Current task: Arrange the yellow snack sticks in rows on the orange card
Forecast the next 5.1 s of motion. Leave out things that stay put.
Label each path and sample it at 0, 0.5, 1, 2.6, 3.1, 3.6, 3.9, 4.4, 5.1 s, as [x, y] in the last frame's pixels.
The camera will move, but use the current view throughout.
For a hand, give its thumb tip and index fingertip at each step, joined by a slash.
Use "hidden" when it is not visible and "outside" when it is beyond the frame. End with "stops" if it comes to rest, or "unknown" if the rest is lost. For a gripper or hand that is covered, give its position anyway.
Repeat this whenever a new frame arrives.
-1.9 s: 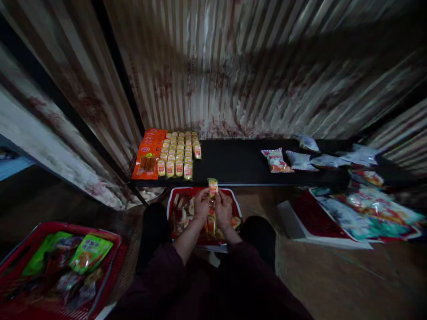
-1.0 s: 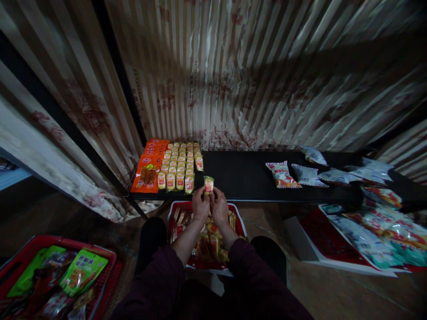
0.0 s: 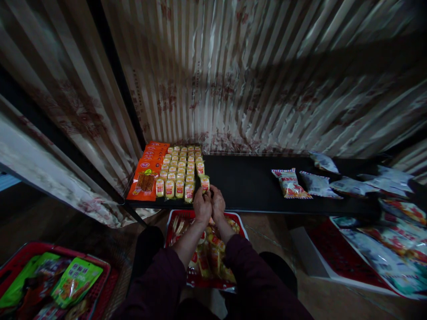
yellow snack packet with red label: [205, 184] [203, 177] [202, 174] [202, 169] [199, 162] [197, 163] stops
left hand: [205, 194]/[205, 187] [206, 187]/[205, 182] [215, 184]/[214, 177] [209, 196]/[211, 181] [201, 178]/[198, 166] [198, 176]/[196, 167] [199, 174]/[196, 166] [198, 167]/[195, 162] [190, 155]/[188, 150]

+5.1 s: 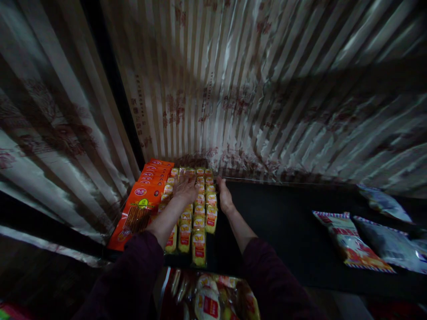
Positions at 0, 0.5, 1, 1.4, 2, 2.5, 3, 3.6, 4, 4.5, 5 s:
left hand: [198, 184]/[195, 175] [197, 183]/[194, 175] [198, 183]/[194, 175] [216, 226]/[212, 207] [219, 250]/[215, 233] [217, 241]/[214, 224] [218, 240]/[215, 220] [219, 242]/[214, 219] [226, 275]/[223, 247] [215, 281]/[216, 251] [213, 273]/[217, 246]
right hand: [224, 178]/[216, 176] [219, 176]/[210, 174] [228, 179]/[218, 176] [234, 204]/[225, 194] [225, 200]/[217, 193] [224, 199]/[218, 191] [219, 194]/[213, 187] [223, 199]/[220, 192] [229, 221]/[223, 208] [223, 233]/[216, 218] [221, 231]/[216, 217]

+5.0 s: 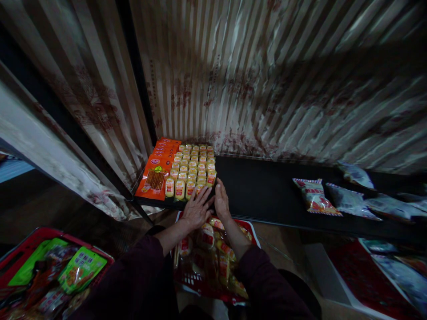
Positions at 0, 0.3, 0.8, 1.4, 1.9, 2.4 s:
left hand: [212, 212]/[216, 196] [212, 212]/[215, 197] [205, 213]/[207, 197] [187, 200]/[188, 185] [187, 199]/[189, 185] [189, 210]/[191, 195]
right hand: [219, 185]/[216, 179] [218, 186]/[216, 179] [212, 194]/[213, 182] [194, 195]/[195, 183] [192, 194]/[196, 180] [199, 198]/[203, 184]

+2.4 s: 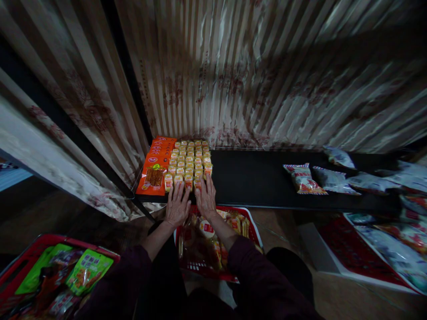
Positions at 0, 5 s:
left hand: [189, 202]/[190, 187] [219, 231]/[222, 224]
right hand: [198, 190]/[200, 177] [227, 229]/[228, 219]

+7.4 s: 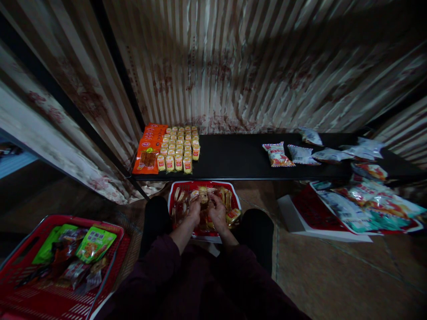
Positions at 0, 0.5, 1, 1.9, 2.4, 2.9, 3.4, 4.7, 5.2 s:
yellow snack packet with red label: [203, 196] [204, 193] [205, 193] [208, 192] [211, 190] [210, 190] [208, 183] [203, 167] [201, 164]
left hand: [202, 196]/[203, 196] [200, 196]/[202, 196] [206, 194]/[204, 195] [205, 198]/[203, 194] [208, 197]/[208, 193] [206, 197]/[206, 191] [204, 191]/[205, 186] [198, 176]/[200, 170] [197, 175]/[200, 167]
right hand: [211, 202]/[207, 194] [209, 200]/[206, 193] [210, 199]/[206, 194] [210, 197]/[211, 192] [210, 194]/[211, 190] [211, 195]/[212, 189] [212, 189]/[211, 184] [206, 174]/[206, 168] [204, 170]/[205, 164]

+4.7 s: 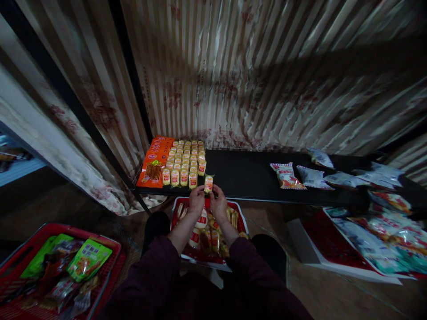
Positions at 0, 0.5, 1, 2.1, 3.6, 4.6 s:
yellow snack packet with red label: [208, 184] [206, 180] [206, 176] [203, 173] stops
left hand: [203, 193]/[205, 187] [202, 192]/[205, 184] [205, 188]/[207, 179] [206, 181]/[209, 179] [206, 179]/[208, 178] [199, 185]/[200, 172]

